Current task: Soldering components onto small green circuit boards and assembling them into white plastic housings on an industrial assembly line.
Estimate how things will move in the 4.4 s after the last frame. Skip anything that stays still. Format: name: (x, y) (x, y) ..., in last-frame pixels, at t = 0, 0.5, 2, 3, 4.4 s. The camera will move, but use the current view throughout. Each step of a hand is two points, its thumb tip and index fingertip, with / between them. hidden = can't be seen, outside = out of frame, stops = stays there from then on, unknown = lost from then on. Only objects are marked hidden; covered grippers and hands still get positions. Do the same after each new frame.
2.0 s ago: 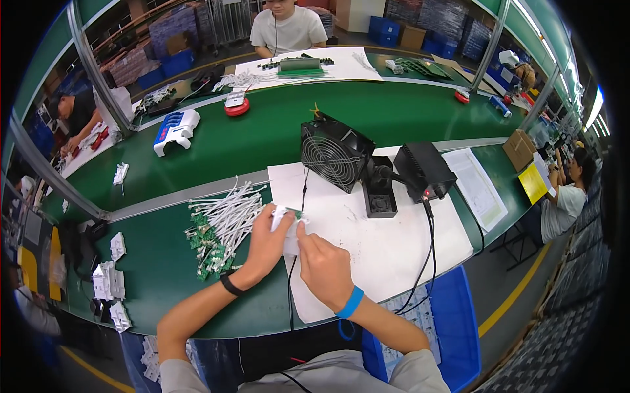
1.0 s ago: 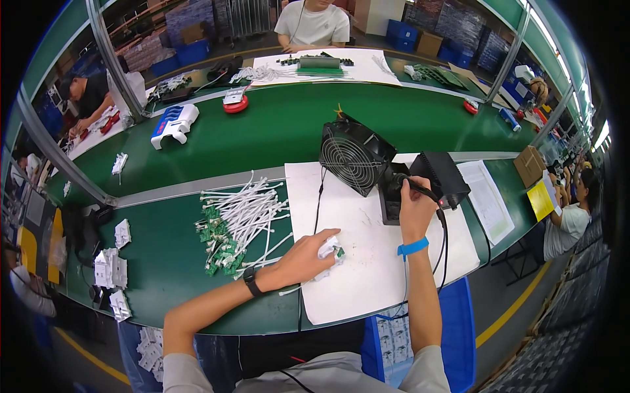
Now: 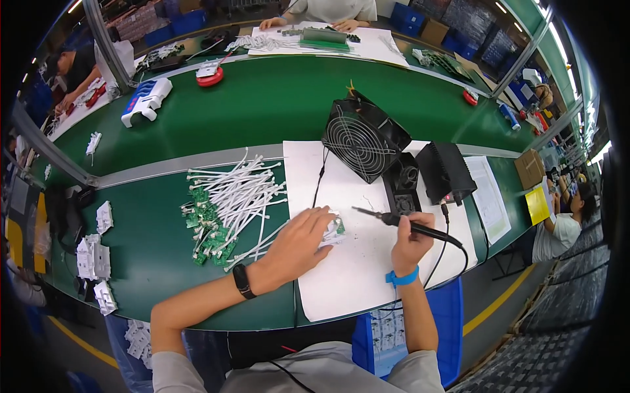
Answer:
black soldering iron: (406, 224) (398, 225) (398, 231) (411, 217) (383, 229)
white plastic housing with wired circuit board: (332, 230) (333, 230) (328, 231) (339, 218) (341, 215)
left hand: (329, 246)/(332, 215) (327, 249)/(335, 223) (315, 249)/(335, 224) (344, 246)/(340, 219) (344, 247)/(337, 224)
right hand: (402, 216)/(409, 217) (399, 218)/(402, 220) (396, 224)/(399, 229) (412, 213)/(415, 215) (386, 225)/(393, 230)

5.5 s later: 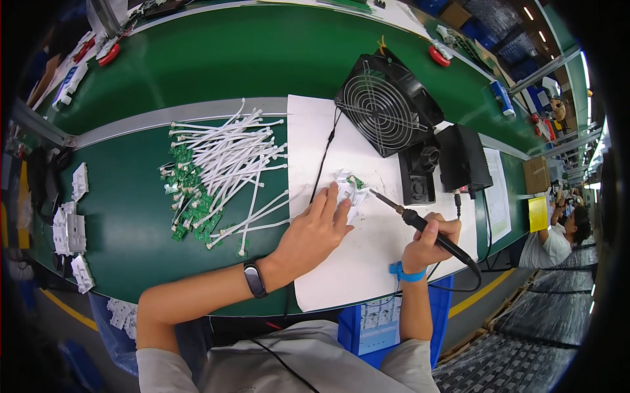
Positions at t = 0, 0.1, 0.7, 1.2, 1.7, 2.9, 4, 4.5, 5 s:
black soldering iron: (421, 224) (437, 224) (474, 173) (461, 143) (438, 158) (452, 168) stops
white plastic housing with wired circuit board: (349, 192) (349, 192) (362, 195) (353, 181) hidden (76, 105) stops
white plastic housing: (83, 274) (83, 274) (83, 274) (83, 274) (83, 274) (83, 274) (212, 226) (214, 217) (230, 239)
small green circuit board with white cable: hidden hidden hidden hidden hidden (238, 252) (225, 304) (248, 241) (248, 251)
left hand: (346, 228)/(342, 200) (346, 227)/(342, 200) (349, 217)/(346, 193) (358, 207)/(351, 194) (344, 209)/(345, 152) (77, 268)/(58, 260) (173, 249)/(188, 201) (214, 244)/(177, 219) (236, 262)/(188, 239)
right hand: (433, 216)/(432, 227) (453, 218)/(449, 228) (449, 154)/(447, 156) (459, 143)/(462, 132) (437, 174)/(450, 159) (248, 252)/(241, 246) (220, 296)/(222, 301) (251, 248)/(251, 246) (246, 239)/(243, 232)

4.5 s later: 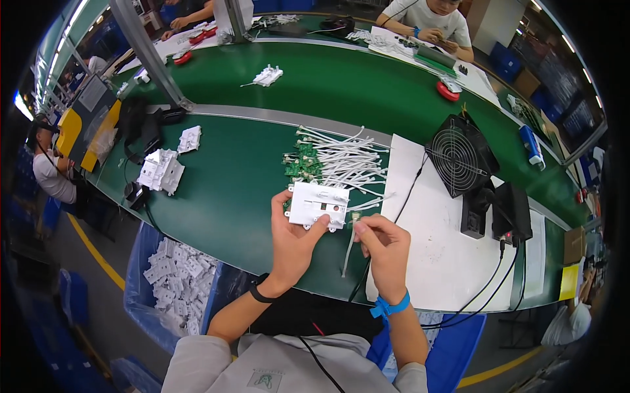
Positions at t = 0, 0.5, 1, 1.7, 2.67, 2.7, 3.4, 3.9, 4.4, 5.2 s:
black soldering iron: (500, 209) (500, 209) (500, 209) (500, 209) (502, 213) (505, 213) (477, 240) (467, 241) (467, 239) (463, 242)
white plastic housing: (319, 205) (326, 225) (345, 256) (371, 201) (410, 231) (412, 230) (412, 229) (407, 231) (408, 231) (396, 221)
small green circuit board with white cable: (354, 220) (350, 229) (371, 216) (399, 198) (426, 240) (427, 239) (425, 226) (421, 228) (421, 227) (414, 219)
left hand: (325, 217)/(298, 191) (334, 237)/(303, 208) (355, 257)/(358, 217) (392, 201)/(382, 197) (422, 236)/(412, 228) (424, 236)/(415, 229) (408, 240)/(423, 209) (405, 240)/(421, 222) (403, 241)/(421, 222) (396, 229)/(415, 215)
right hand: (356, 225)/(354, 225) (354, 218)/(350, 214) (363, 254)/(367, 243) (396, 239)/(397, 230) (489, 201)/(494, 203) (490, 200)/(494, 201) (476, 234)/(480, 238) (464, 237)/(468, 240) (468, 235)/(471, 241) (456, 239)/(463, 243)

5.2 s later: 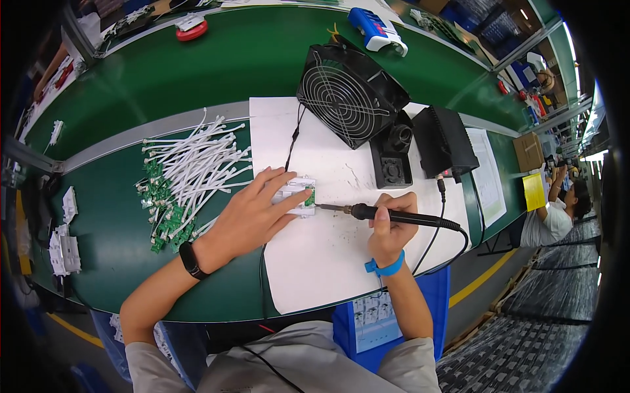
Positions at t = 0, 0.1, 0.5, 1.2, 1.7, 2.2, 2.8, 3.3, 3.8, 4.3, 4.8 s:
black soldering iron: (382, 214) (383, 215) (402, 211) (381, 209) (377, 208) (389, 210) (396, 209) (397, 202) (400, 215) (403, 215) (428, 208)
white plastic housing: (297, 196) (296, 195) (317, 205) (313, 196) (308, 194) (310, 194) (310, 195) (306, 196) (322, 200) (325, 201) (326, 202)
small green circuit board with white cable: (309, 196) (308, 196) (326, 196) (322, 183) (318, 183) (319, 183) (319, 184) (318, 194) (334, 199) (337, 201) (338, 201)
left hand: (290, 217)/(307, 193) (289, 217)/(306, 191) (310, 235)/(318, 199) (323, 231)/(321, 199) (325, 229)/(320, 198) (324, 230)/(320, 198) (323, 229)/(321, 199) (298, 235)/(310, 203) (278, 221)/(301, 205) stops
right hand: (374, 206)/(386, 207) (375, 207)/(387, 208) (388, 200)/(400, 199) (377, 201)/(388, 207) (380, 200)/(390, 206) (395, 200)/(403, 207) (407, 201)/(412, 209) (414, 189)/(417, 199) (395, 206)/(401, 210) (390, 206)/(396, 212) (436, 197)/(433, 206)

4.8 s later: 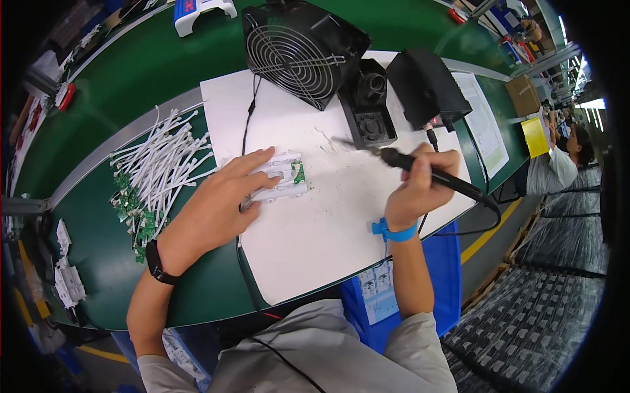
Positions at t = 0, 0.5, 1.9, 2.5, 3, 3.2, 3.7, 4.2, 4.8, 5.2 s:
black soldering iron: (413, 165) (411, 95) stops
white plastic housing: (282, 177) (265, 187) (24, 190) stops
white plastic housing: (63, 237) (63, 237) hidden (64, 230) (75, 219) (80, 218) (130, 274) (155, 269) (188, 210) (234, 191)
small green circuit board with white cable: (297, 173) (282, 179) (24, 208) (24, 208) (24, 208) (24, 208) (24, 208) (24, 208) (24, 208) hidden
small green circuit board with white cable: hidden hidden (179, 259) (184, 221) (199, 212) (191, 211) (155, 233) (180, 231) (216, 188) (255, 176)
left hand: (252, 203)/(271, 182) (264, 202)/(279, 179) (70, 191)/(50, 175) (71, 215)/(62, 214) (89, 220)/(74, 217) (96, 221)/(82, 210) (161, 266)/(118, 237) (182, 265)/(142, 234) (209, 190)/(199, 185) (245, 182)/(237, 173)
right hand: (423, 150)/(422, 162) (381, 82)/(391, 88) (187, 264)/(179, 258) (184, 219)/(189, 222) (197, 223)/(196, 206) (189, 223)/(193, 211) (158, 243)/(165, 234) (185, 234)/(182, 215) (243, 238)/(240, 227) (337, 179)/(335, 169)

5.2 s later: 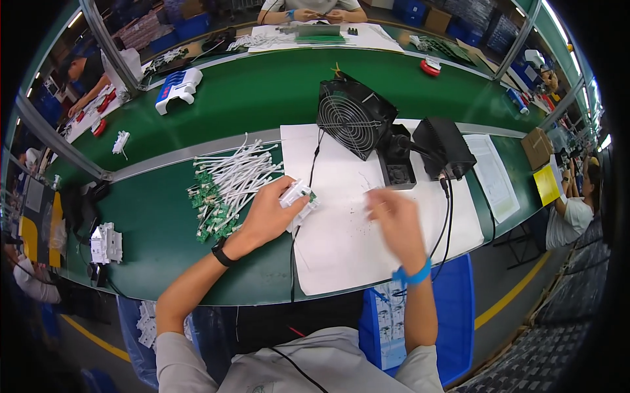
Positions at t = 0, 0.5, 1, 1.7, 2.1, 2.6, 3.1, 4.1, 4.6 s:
black soldering iron: (425, 152) (424, 156) (424, 146) (408, 193) (388, 200) (388, 201) (384, 207) (400, 192) (382, 207)
white plastic housing: (298, 200) (322, 211) (336, 196) (326, 204) (322, 206) (322, 205) (316, 205) (332, 199) (330, 197)
small green circuit board with white cable: (312, 196) (333, 211) (343, 196) (334, 201) (331, 205) (330, 204) (327, 206) (339, 192) (338, 188)
black soldering iron stand: (397, 160) (397, 160) (398, 145) (403, 156) stops
left hand: (305, 199)/(299, 193) (329, 212)/(322, 200) (339, 198)/(336, 179) (323, 218)/(328, 189) (319, 222)/(327, 203) (317, 222)/(327, 202) (309, 223)/(325, 204) (330, 223)/(335, 201) (334, 226)/(328, 201)
right hand: (369, 203)/(368, 198) (406, 146)/(410, 146) (410, 137)/(412, 137) (409, 185)/(412, 189) (389, 194)/(394, 197) (392, 193)/(397, 200) (386, 201)/(391, 205) (397, 189)/(403, 188) (376, 200)/(386, 208)

